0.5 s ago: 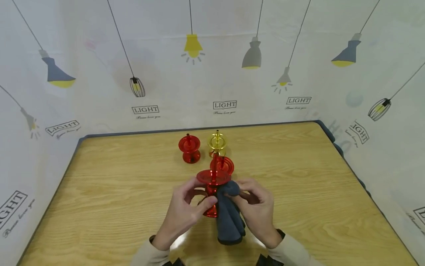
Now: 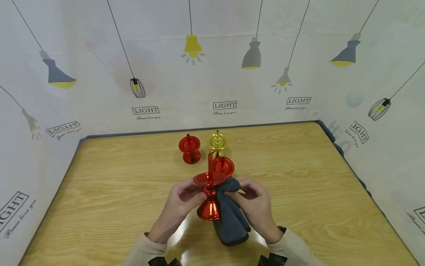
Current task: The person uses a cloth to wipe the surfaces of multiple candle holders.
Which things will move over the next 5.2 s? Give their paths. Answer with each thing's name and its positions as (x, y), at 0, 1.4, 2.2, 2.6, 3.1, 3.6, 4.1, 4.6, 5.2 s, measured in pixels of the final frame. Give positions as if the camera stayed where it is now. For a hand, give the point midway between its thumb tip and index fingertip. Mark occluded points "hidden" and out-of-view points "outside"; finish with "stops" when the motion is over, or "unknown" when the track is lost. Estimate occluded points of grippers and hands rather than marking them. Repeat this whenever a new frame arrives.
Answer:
red metallic candle holder: (210, 191) (210, 195) (211, 199) (210, 200) (209, 197) (212, 196) (210, 196) (210, 199) (213, 194)
dark blue-gray cloth: (230, 213) (230, 219) (229, 224) (232, 224) (227, 221) stops
left hand: (211, 185) (212, 189) (217, 192) (214, 192) (214, 190) (215, 191) (212, 187) (214, 192) (220, 188)
right hand: (228, 187) (228, 194) stops

